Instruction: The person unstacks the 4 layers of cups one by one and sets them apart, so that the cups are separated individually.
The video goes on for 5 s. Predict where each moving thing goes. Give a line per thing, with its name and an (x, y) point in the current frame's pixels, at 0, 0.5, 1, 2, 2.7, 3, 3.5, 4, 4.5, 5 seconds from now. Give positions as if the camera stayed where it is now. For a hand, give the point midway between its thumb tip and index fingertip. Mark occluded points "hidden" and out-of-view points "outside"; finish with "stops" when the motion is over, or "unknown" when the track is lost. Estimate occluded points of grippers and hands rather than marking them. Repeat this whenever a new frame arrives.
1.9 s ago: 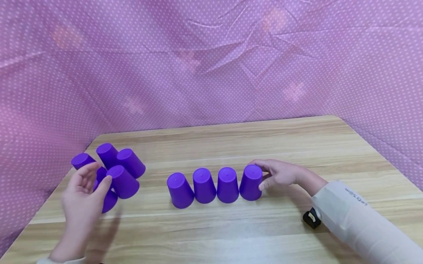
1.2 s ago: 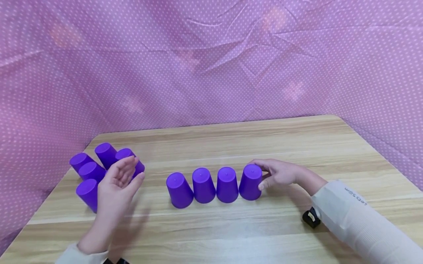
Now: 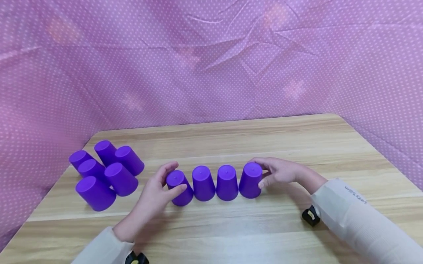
purple plastic cup: (180, 188) (179, 188) (174, 188) (139, 188) (133, 192) (132, 192) (131, 192) (131, 192) (133, 197) (133, 197)
left hand: (179, 174) (180, 175) (175, 176) (139, 174) (131, 176) (129, 177) (127, 177) (126, 178) (126, 172) (136, 167)

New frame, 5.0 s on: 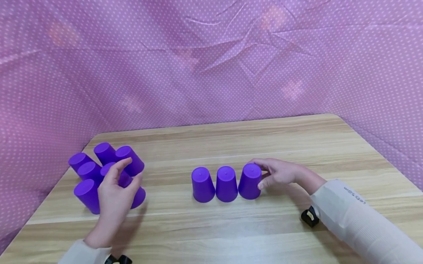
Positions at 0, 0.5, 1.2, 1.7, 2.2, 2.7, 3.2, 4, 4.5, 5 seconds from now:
purple plastic cup: (203, 185) (203, 185) (203, 185) (203, 185) (204, 184) (204, 185) (203, 184) (201, 183) (193, 182) (174, 175)
left hand: (134, 166) (158, 165) (189, 166) (198, 171) (201, 174) (201, 176) (202, 180) (201, 179) (192, 177) (175, 171)

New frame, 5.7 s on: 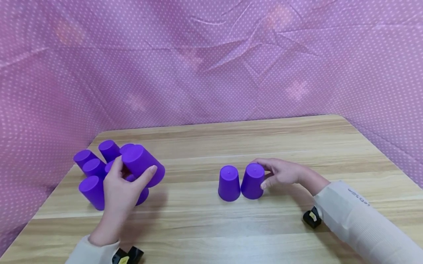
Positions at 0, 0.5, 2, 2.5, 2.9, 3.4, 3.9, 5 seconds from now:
purple plastic cup: (143, 166) (121, 164) (51, 182) (56, 186) (65, 191) (72, 195) stops
left hand: (144, 163) (121, 159) (53, 177) (57, 180) (67, 183) (73, 187) (75, 189) (93, 151)

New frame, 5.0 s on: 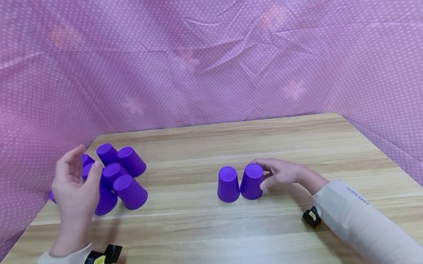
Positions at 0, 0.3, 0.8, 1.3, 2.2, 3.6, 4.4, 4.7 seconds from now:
purple plastic cup: (228, 184) (228, 184) (228, 184) (228, 184) (229, 185) (218, 181) (183, 173) (172, 174)
left hand: (90, 155) (120, 146) (173, 147) (207, 156) (231, 171) (218, 171) (180, 161) (170, 162)

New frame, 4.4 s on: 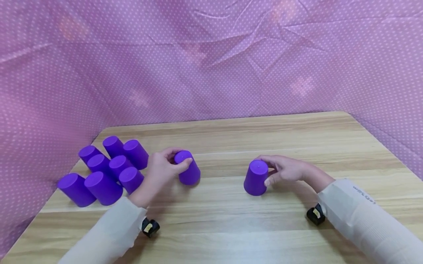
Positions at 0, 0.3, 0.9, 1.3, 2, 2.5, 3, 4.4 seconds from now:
purple plastic cup: (188, 168) (177, 169) (165, 171) (159, 171) (154, 175) stops
purple plastic cup: (256, 177) (256, 177) (256, 177) (256, 177) (256, 177) (255, 177) (255, 177) (221, 142)
left hand: (186, 156) (175, 156) (162, 158) (156, 158) (150, 161) stops

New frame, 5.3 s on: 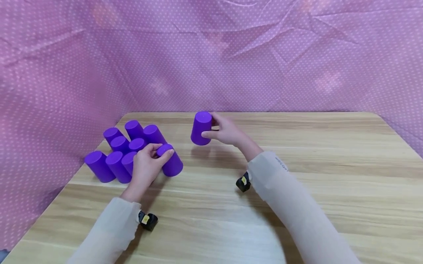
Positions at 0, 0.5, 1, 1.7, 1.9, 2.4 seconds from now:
purple plastic cup: (202, 128) (182, 136) (176, 137) (177, 143) stops
right hand: (199, 127) (178, 134) (172, 136) (172, 141) stops

